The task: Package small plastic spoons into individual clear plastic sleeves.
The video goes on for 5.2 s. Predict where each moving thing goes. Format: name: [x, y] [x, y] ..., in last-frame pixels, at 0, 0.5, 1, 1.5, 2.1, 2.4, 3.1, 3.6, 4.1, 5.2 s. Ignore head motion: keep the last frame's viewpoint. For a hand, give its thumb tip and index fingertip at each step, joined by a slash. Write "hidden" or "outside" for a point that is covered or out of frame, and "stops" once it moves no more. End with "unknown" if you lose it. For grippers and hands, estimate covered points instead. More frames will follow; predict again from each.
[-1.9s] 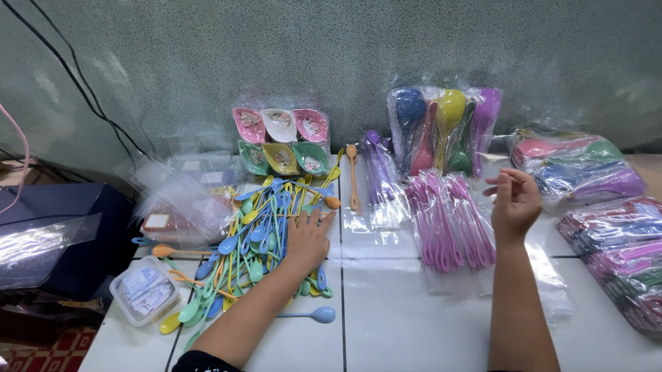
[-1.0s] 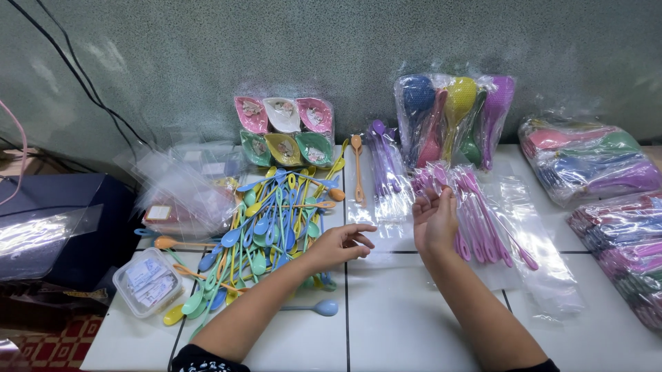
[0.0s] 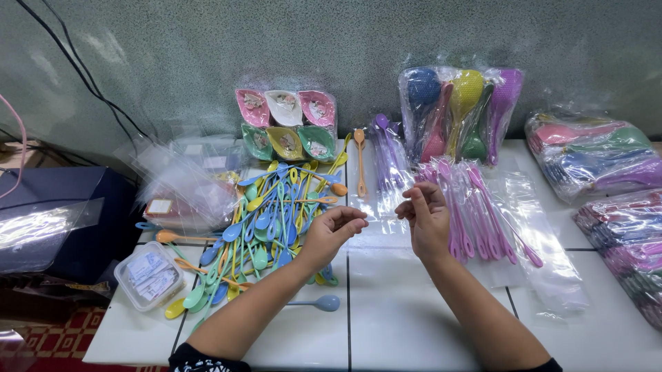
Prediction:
orange long-handled plastic spoon: [306, 199] [306, 199] [307, 193] [308, 187] [298, 179] [282, 173] [281, 174] [276, 176] [276, 174] [274, 172]
clear plastic sleeve: [381, 223] [371, 229] [365, 233] [356, 231] [359, 230] [359, 226] [368, 187] [375, 185] [382, 184] [380, 181]
left hand: [365, 222]/[366, 215] [362, 218]/[361, 221] [333, 214]/[334, 202] [323, 191]/[323, 180] [266, 166]/[248, 150] [250, 166]/[227, 156] [258, 167]/[239, 161] [255, 171]/[235, 163] [252, 173]/[229, 168] [246, 170]/[221, 166]
right hand: [418, 190]/[417, 186] [378, 215]/[372, 200] [373, 206]/[373, 202] [346, 224]/[348, 221] [355, 217]/[358, 218] [359, 215]/[358, 210] [337, 161]/[338, 161] [335, 165]/[336, 165] [339, 167]/[339, 165] [331, 167]/[328, 172]

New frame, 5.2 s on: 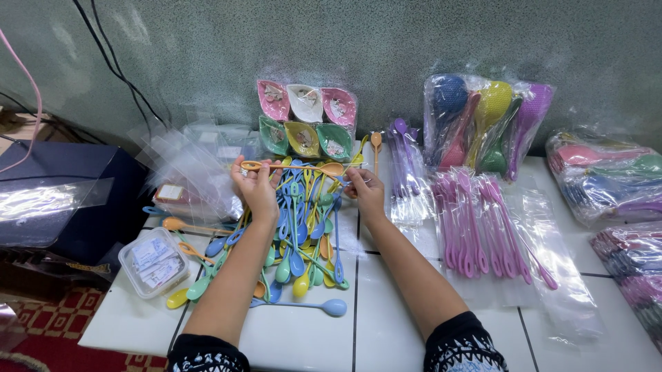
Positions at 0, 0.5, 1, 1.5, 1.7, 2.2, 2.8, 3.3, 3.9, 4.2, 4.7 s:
orange long-handled plastic spoon: [292, 167] [296, 167] [293, 166] [293, 167] [293, 166] [292, 167] [291, 167] [290, 167] [300, 168] [313, 167] [371, 174]
clear plastic sleeve: [398, 186] [401, 180] [406, 176] [408, 174] [408, 172] [407, 172] [406, 172] [406, 172] [408, 170] [409, 169] [384, 172]
left hand: [265, 164]/[241, 157] [267, 164]/[244, 157] [266, 163]/[243, 158] [266, 163]/[243, 157] [266, 163]/[242, 158] [265, 163]/[242, 158] [266, 163]/[241, 157] [264, 163]/[240, 157] [274, 165]/[250, 158] [283, 164]/[265, 160] [327, 183]/[333, 178]
right hand: [350, 168]/[346, 172] [353, 166]/[351, 169] [353, 165]/[352, 170] [352, 166]/[349, 172] [351, 166]/[348, 173] [353, 165]/[347, 174] [353, 165]/[347, 175] [352, 165]/[347, 175] [353, 166]/[348, 170] [365, 161]/[359, 164] [331, 176]/[331, 177]

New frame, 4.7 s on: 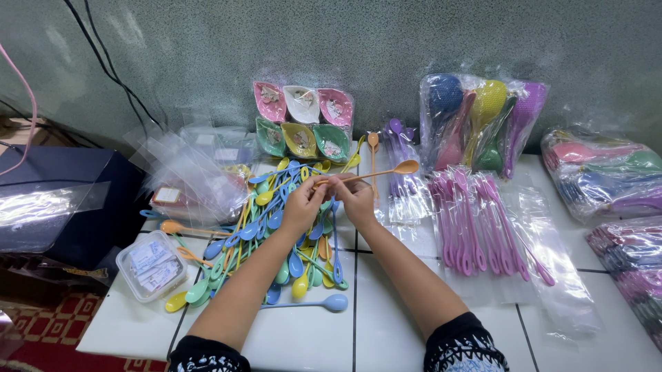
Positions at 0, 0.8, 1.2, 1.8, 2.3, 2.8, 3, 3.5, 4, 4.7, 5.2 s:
orange long-handled plastic spoon: [367, 175] [364, 158] [362, 157] [367, 151] [361, 144] [354, 141] [363, 139] [375, 165] [374, 167] [377, 173] [377, 173]
clear plastic sleeve: [381, 173] [376, 152] [371, 150] [374, 147] [365, 137] [358, 135] [365, 137] [375, 171] [374, 173] [376, 180] [376, 180]
left hand: [324, 185]/[329, 179] [322, 181]/[327, 171] [324, 182]/[324, 176] [320, 180]/[323, 176] [333, 189]/[324, 180] [332, 187]/[324, 180] [336, 195]/[327, 183] [336, 198]/[329, 186] [334, 197]/[329, 186] [341, 203]/[343, 187] [385, 164]/[389, 157]
right hand: [328, 178]/[328, 178] [379, 153]/[373, 158] [364, 158]/[360, 159] [364, 158]/[361, 158] [350, 165]/[350, 162] [342, 168]/[342, 165] [354, 171]/[361, 159] [376, 188]/[386, 164] [376, 187]/[387, 165] [375, 183]/[392, 156] [374, 186]/[396, 159]

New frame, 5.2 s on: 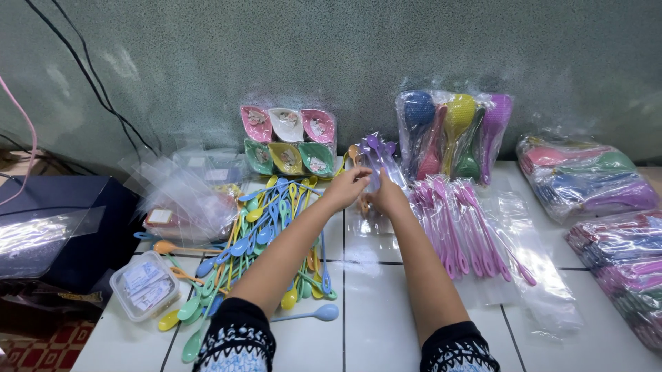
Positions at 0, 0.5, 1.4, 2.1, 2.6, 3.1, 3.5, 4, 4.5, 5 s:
sleeved orange spoon: [345, 184] [345, 184] [345, 184] [345, 184] [345, 184] [345, 184] [345, 184] [343, 190] [353, 189] [357, 189]
left hand: [369, 178]/[372, 171] [376, 168]/[362, 161] [362, 151]/[361, 159] [362, 149]/[367, 157] [361, 145]/[373, 156] [355, 150]/[367, 160] [354, 137]/[362, 145] [351, 191]/[345, 183] [360, 199]/[359, 177] [357, 189]/[352, 168]
right hand: [360, 200]/[379, 172] [357, 200]/[378, 173] [375, 198]/[379, 185] [373, 202]/[381, 180] stops

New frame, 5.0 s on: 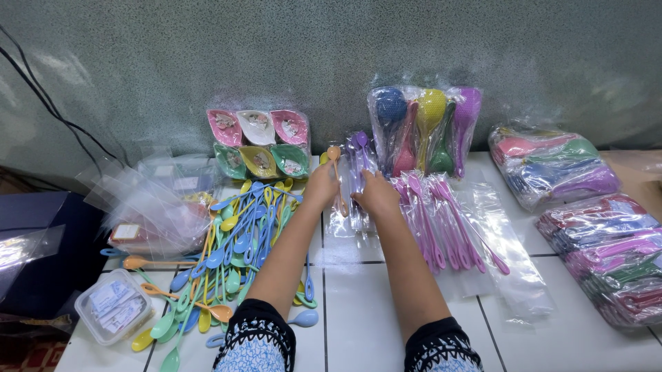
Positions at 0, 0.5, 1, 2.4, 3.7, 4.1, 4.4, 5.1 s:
left hand: [340, 182]/[333, 161] [328, 181]/[324, 165] [321, 192]/[315, 185] [328, 181]/[317, 186] [331, 185]/[326, 175] [332, 186]/[323, 171] [340, 188]/[331, 174] [336, 190]/[332, 173]

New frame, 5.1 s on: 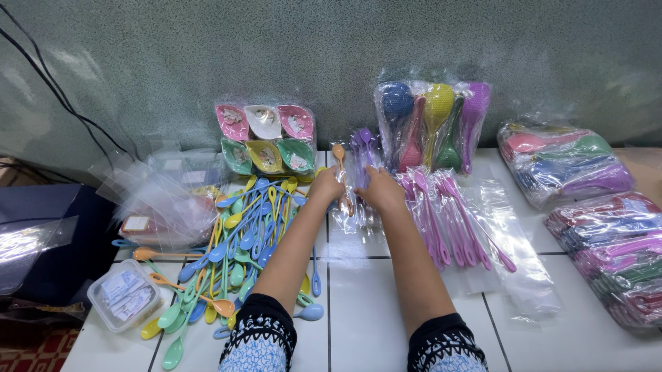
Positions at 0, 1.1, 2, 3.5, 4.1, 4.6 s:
left hand: [342, 186]/[338, 169] [362, 172]/[359, 160] [368, 170]/[352, 160] stops
right hand: [356, 191]/[366, 168] [358, 184]/[373, 160] [361, 179]/[377, 158] [361, 191]/[377, 161] [359, 184]/[374, 158] [362, 180]/[377, 164]

